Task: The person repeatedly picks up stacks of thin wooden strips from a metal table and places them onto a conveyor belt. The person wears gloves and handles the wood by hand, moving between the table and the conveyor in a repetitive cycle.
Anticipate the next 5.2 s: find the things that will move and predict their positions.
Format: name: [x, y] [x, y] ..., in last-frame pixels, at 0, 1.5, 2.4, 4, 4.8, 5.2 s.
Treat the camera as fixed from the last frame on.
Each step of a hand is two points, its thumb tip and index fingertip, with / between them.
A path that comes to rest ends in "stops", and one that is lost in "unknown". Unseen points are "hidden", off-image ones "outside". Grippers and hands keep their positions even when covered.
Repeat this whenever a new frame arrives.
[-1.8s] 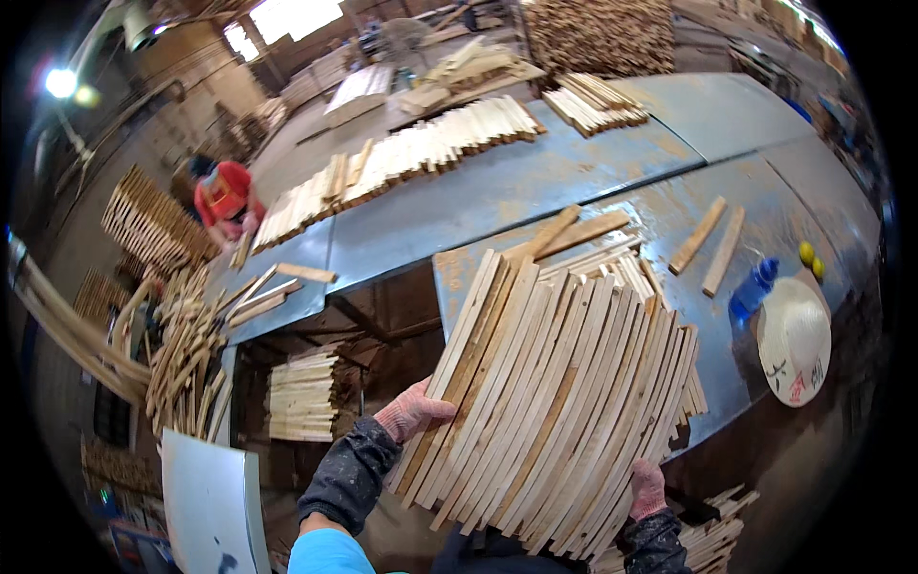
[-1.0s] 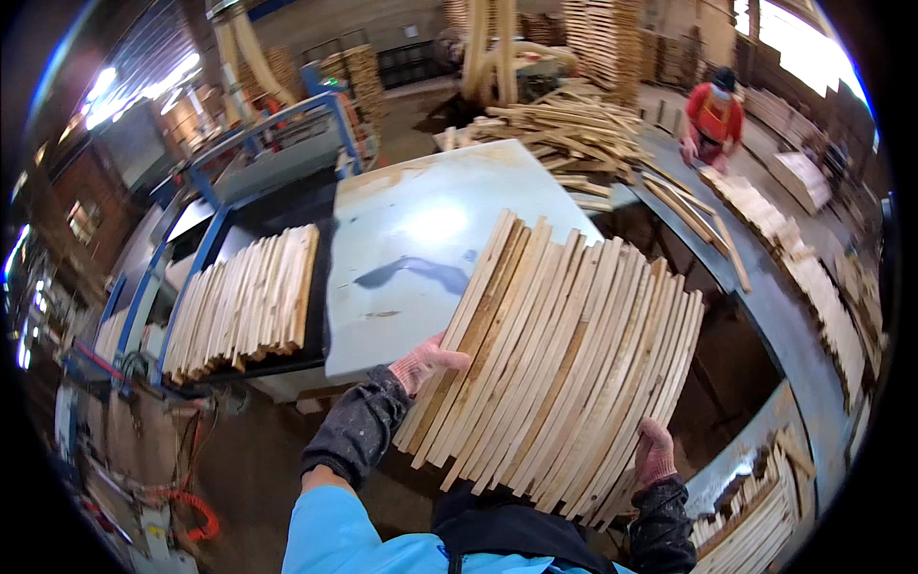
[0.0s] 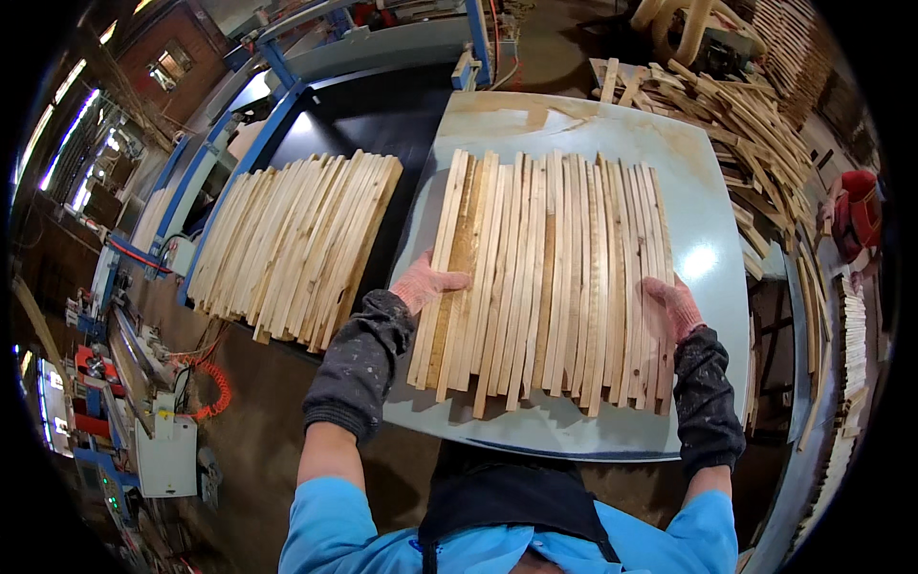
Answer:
stack of thin pale wooden strips: [548, 280] [521, 299] stops
left hand: [470, 282]/[456, 260] [248, 282]/[224, 261] [180, 284]/[176, 272] [359, 450]/[355, 444] [544, 498]/[536, 488] [642, 510]/[634, 506]
right hand: [649, 282]/[651, 272] [467, 282]/[494, 248] [391, 279]/[417, 261] [432, 554]/[439, 553] outside outside

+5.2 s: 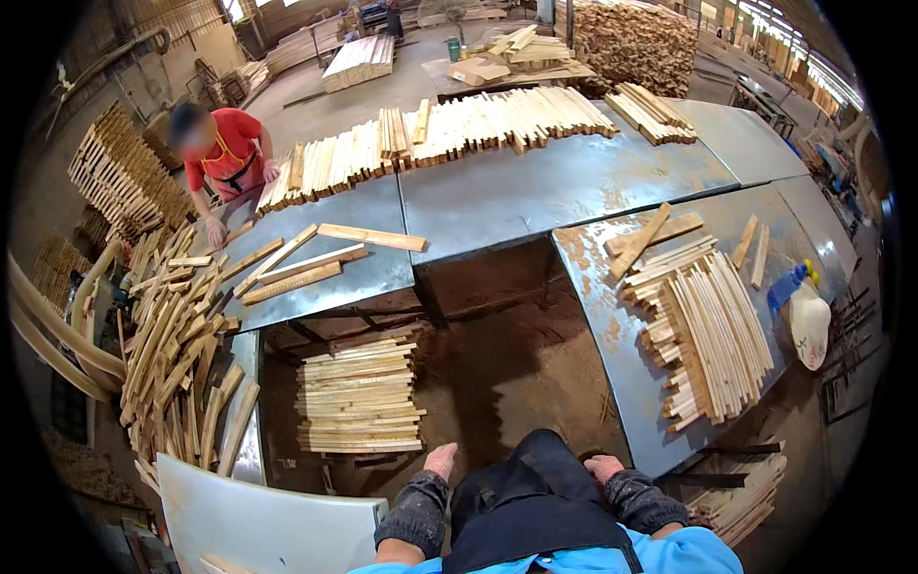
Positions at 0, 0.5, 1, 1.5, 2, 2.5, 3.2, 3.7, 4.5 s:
small bunch of yellowish wooden strips: [392, 133] [392, 133] [392, 133] [389, 123] [390, 122] [386, 127] [396, 142] [399, 132] [371, 238]
flat yellowish wooden slat: [422, 121] [422, 121] [422, 121] [422, 121] [420, 117] [411, 122] [404, 137] [407, 129] [372, 219]
left hand: [454, 446]/[456, 451] [446, 432]/[446, 436] [417, 243]/[406, 247] [413, 155]/[398, 144] [410, 156]/[399, 147] [400, 159]/[382, 146] [396, 167]/[385, 171] [419, 153]/[393, 146] [420, 256]/[370, 277]
right hand: [586, 469]/[588, 470] [557, 332]/[560, 336] [493, 256]/[498, 260] [456, 180]/[463, 183] [418, 149]/[431, 140] [416, 156]/[425, 142] [417, 177]/[423, 169] [412, 181]/[421, 171] [467, 223]/[467, 234]

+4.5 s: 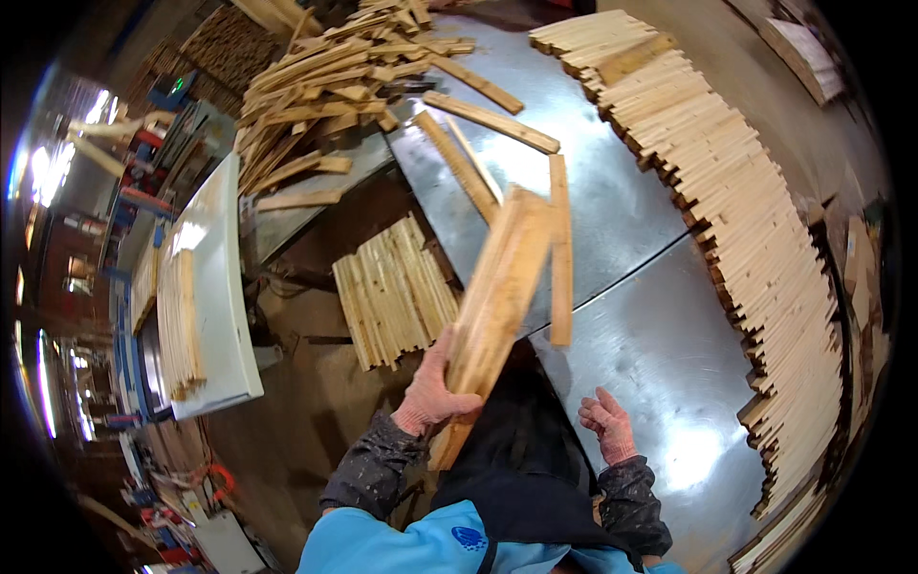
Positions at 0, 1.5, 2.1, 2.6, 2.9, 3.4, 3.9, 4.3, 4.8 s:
small bunch of yellowish wooden strips: [491, 319] [423, 284] hidden hidden hidden hidden hidden hidden hidden
stack of thin pale wooden strips: [767, 280] [767, 280] [767, 280] [774, 303] [774, 301] [776, 299] [757, 323] [696, 377] [680, 380]
left hand: [480, 400]/[450, 325] [409, 259]/[396, 254] [718, 311]/[703, 277] [724, 316]/[711, 282] [721, 316]/[708, 283] [726, 310]/[710, 273] [693, 341]/[681, 305] [568, 368]/[557, 352] [641, 338]/[639, 324]
right hand: [595, 408]/[599, 392] [556, 414]/[569, 403] [744, 388]/[765, 398] [753, 376]/[777, 386] [752, 376]/[776, 386] [753, 375]/[776, 385] [719, 409]/[742, 415] [621, 484]/[648, 488] [692, 436]/[680, 451]

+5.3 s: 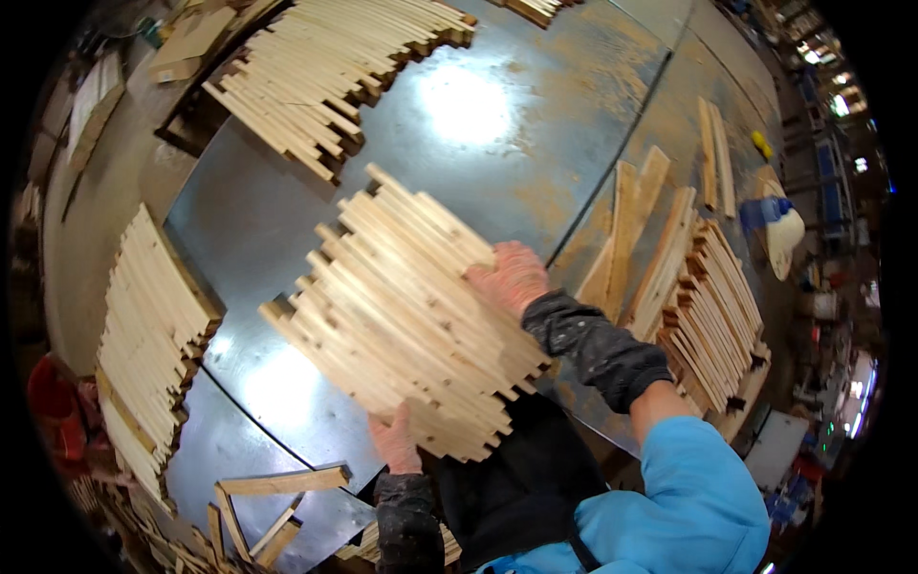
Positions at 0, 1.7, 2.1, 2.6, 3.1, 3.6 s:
stack of thin pale wooden strips: [406, 316] [469, 259] stops
left hand: [404, 404]/[377, 391] [403, 372]/[404, 374] [409, 420]/[400, 414] [428, 432]/[434, 447] [398, 468]/[397, 460] [294, 441]/[288, 433]
right hand: [476, 268]/[504, 253] [553, 397]/[571, 376] [539, 387]/[553, 364] [563, 416]/[565, 399] [493, 419]/[491, 390] [351, 418]/[353, 376]

